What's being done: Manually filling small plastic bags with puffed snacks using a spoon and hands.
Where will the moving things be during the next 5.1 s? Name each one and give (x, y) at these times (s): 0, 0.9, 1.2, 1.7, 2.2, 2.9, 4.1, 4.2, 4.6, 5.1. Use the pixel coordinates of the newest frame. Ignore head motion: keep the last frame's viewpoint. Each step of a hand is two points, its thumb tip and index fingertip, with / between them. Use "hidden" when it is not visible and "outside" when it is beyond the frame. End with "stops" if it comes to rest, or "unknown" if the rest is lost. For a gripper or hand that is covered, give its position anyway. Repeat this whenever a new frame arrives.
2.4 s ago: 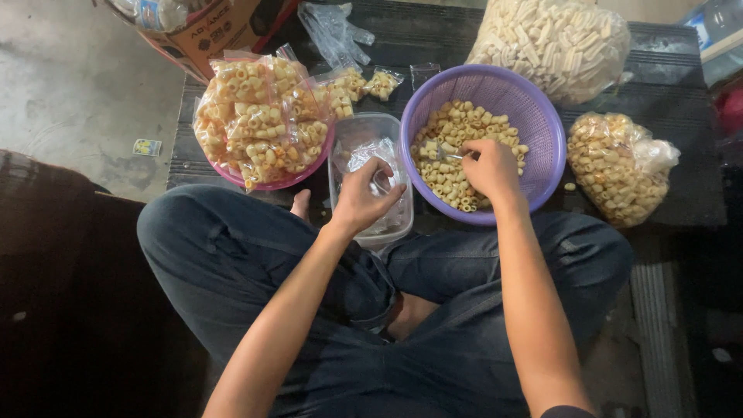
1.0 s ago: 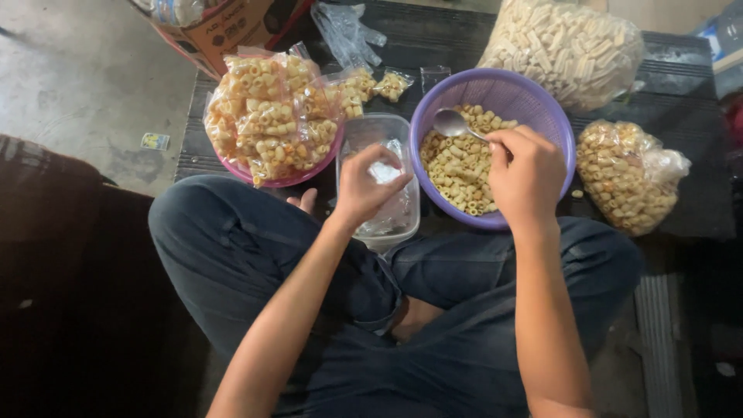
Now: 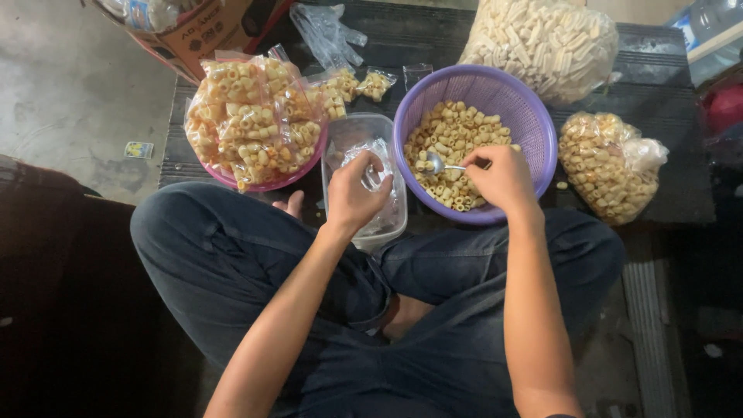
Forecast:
metal spoon: (457, 168) (421, 169) (474, 127) (447, 163) (451, 168) (415, 175) (473, 146) (470, 158) (454, 170) (463, 167)
small clear plastic snack bag: (373, 176) (388, 186) (372, 171) (350, 162) (374, 178) (386, 186) (354, 173) (349, 168) (360, 173) (370, 178)
left hand: (390, 181)/(381, 171) (417, 179)/(407, 168) (403, 169)/(388, 165) (373, 158)/(360, 153) (388, 183)/(379, 175) (397, 193)/(388, 170) (378, 155)/(359, 153) (379, 154)/(360, 151) (391, 177)/(377, 164) (387, 180)/(378, 175)
right hand: (473, 171)/(464, 167) (455, 169)/(433, 171) (508, 135)/(487, 134) (464, 165)/(456, 164) (465, 170)/(457, 167) (430, 170)/(426, 179) (497, 150)/(485, 149) (492, 160)/(480, 162) (474, 169)/(461, 170) (481, 172)/(472, 170)

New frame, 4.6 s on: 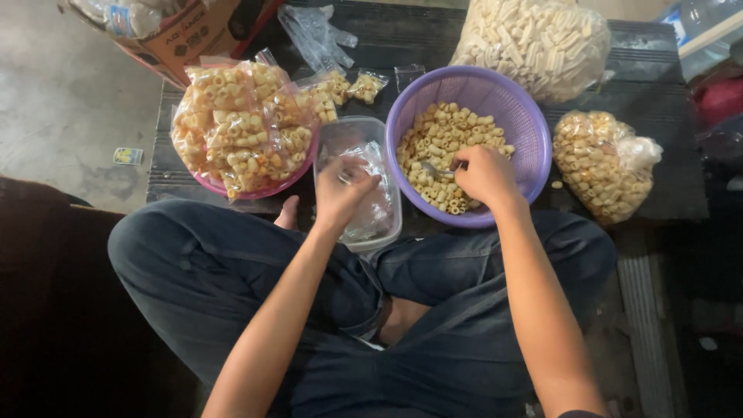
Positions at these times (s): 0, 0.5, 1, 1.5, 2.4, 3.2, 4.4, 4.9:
metal spoon: (446, 172) (454, 169) (452, 173) (457, 163) (465, 147) (451, 175) (426, 158) (463, 145)
small clear plastic snack bag: (351, 178) (360, 183) (367, 189) (368, 196) (355, 178) (365, 196) (414, 173) (435, 155)
left hand: (381, 180)/(367, 168) (378, 185)/(369, 180) (381, 187)/(375, 178) (387, 199)/(384, 174) (378, 172)/(365, 162) (380, 203)/(375, 195) (427, 179)/(421, 157) (447, 160)/(449, 131)
right hand: (465, 171)/(453, 172) (472, 174)/(463, 172) (474, 176)/(464, 174) (393, 194)/(388, 198) (487, 147)/(477, 152) (463, 178)/(455, 174) (459, 166)/(452, 171) (502, 147)/(490, 154)

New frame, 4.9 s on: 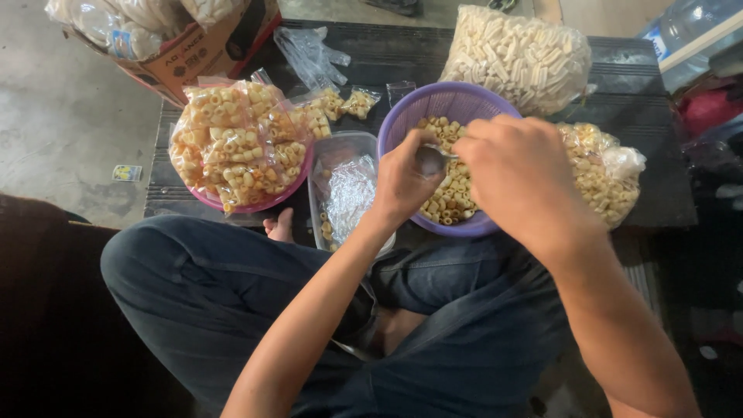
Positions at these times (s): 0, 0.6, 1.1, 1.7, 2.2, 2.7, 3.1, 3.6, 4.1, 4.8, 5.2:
metal spoon: (450, 157) (488, 112) (449, 181) (442, 181) (440, 184) (409, 179) (418, 167) (434, 184) (440, 176) (421, 192) (423, 174)
small clear plastic snack bag: (426, 166) (382, 170) (348, 165) (360, 202) (364, 195) (375, 193) (372, 191) (352, 189) (354, 199) (378, 197) (379, 193)
left hand: (438, 171)/(438, 143) (404, 153)/(383, 129) (374, 168)/(357, 146) (375, 210)/(366, 202) (373, 193)/(365, 184) (391, 190)/(380, 173) (394, 187)/(382, 174) (365, 196)/(354, 174) (372, 201)/(361, 197) (381, 200)/(373, 185) (388, 188)/(382, 181)
right hand: (488, 158)/(476, 164) (521, 124)/(512, 114) (462, 181)/(463, 177) (459, 185)/(451, 182) (463, 190)/(453, 188) (454, 192)/(439, 194) (469, 182)/(451, 189) (452, 190)/(447, 187) (458, 184)/(448, 178) (445, 194)/(433, 194) (458, 176)/(453, 185)

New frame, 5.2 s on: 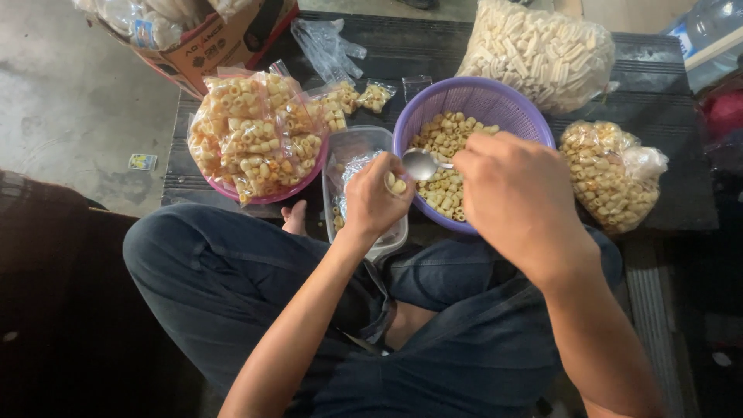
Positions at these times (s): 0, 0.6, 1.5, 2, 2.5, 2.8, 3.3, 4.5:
metal spoon: (443, 165) (434, 173) (456, 176) (469, 176) (479, 154) (497, 127) (462, 185) (462, 185)
small clear plastic snack bag: (396, 185) (400, 188) (375, 195) (381, 183) (437, 156) (440, 144) (457, 150) (461, 166)
left hand: (404, 180)/(399, 173) (415, 185)/(405, 169) (390, 195)/(380, 190) (395, 185)/(382, 175) (447, 166)/(434, 144) (452, 153)/(439, 125) (453, 164)/(450, 114) (455, 159)/(453, 165)
right hand: (479, 167)/(473, 176) (471, 182)/(456, 186) (475, 182)/(467, 180) (488, 182)/(480, 177) (499, 155)/(491, 158) (523, 128)/(522, 140) (477, 153)/(476, 157) (469, 166)/(467, 166)

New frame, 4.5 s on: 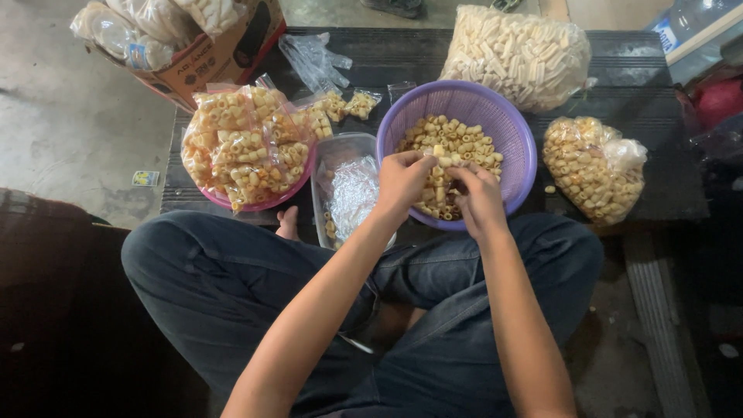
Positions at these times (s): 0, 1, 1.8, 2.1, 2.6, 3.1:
small clear plastic snack bag: (441, 167) (404, 198) (370, 237) (365, 237) (371, 244) (371, 246)
left hand: (434, 160)/(434, 166) (419, 199)/(412, 200) (368, 218)/(366, 221) stops
right hand: (448, 167)/(447, 167) (417, 198)/(421, 195) (389, 227)/(388, 233) (385, 232)/(384, 234) stops

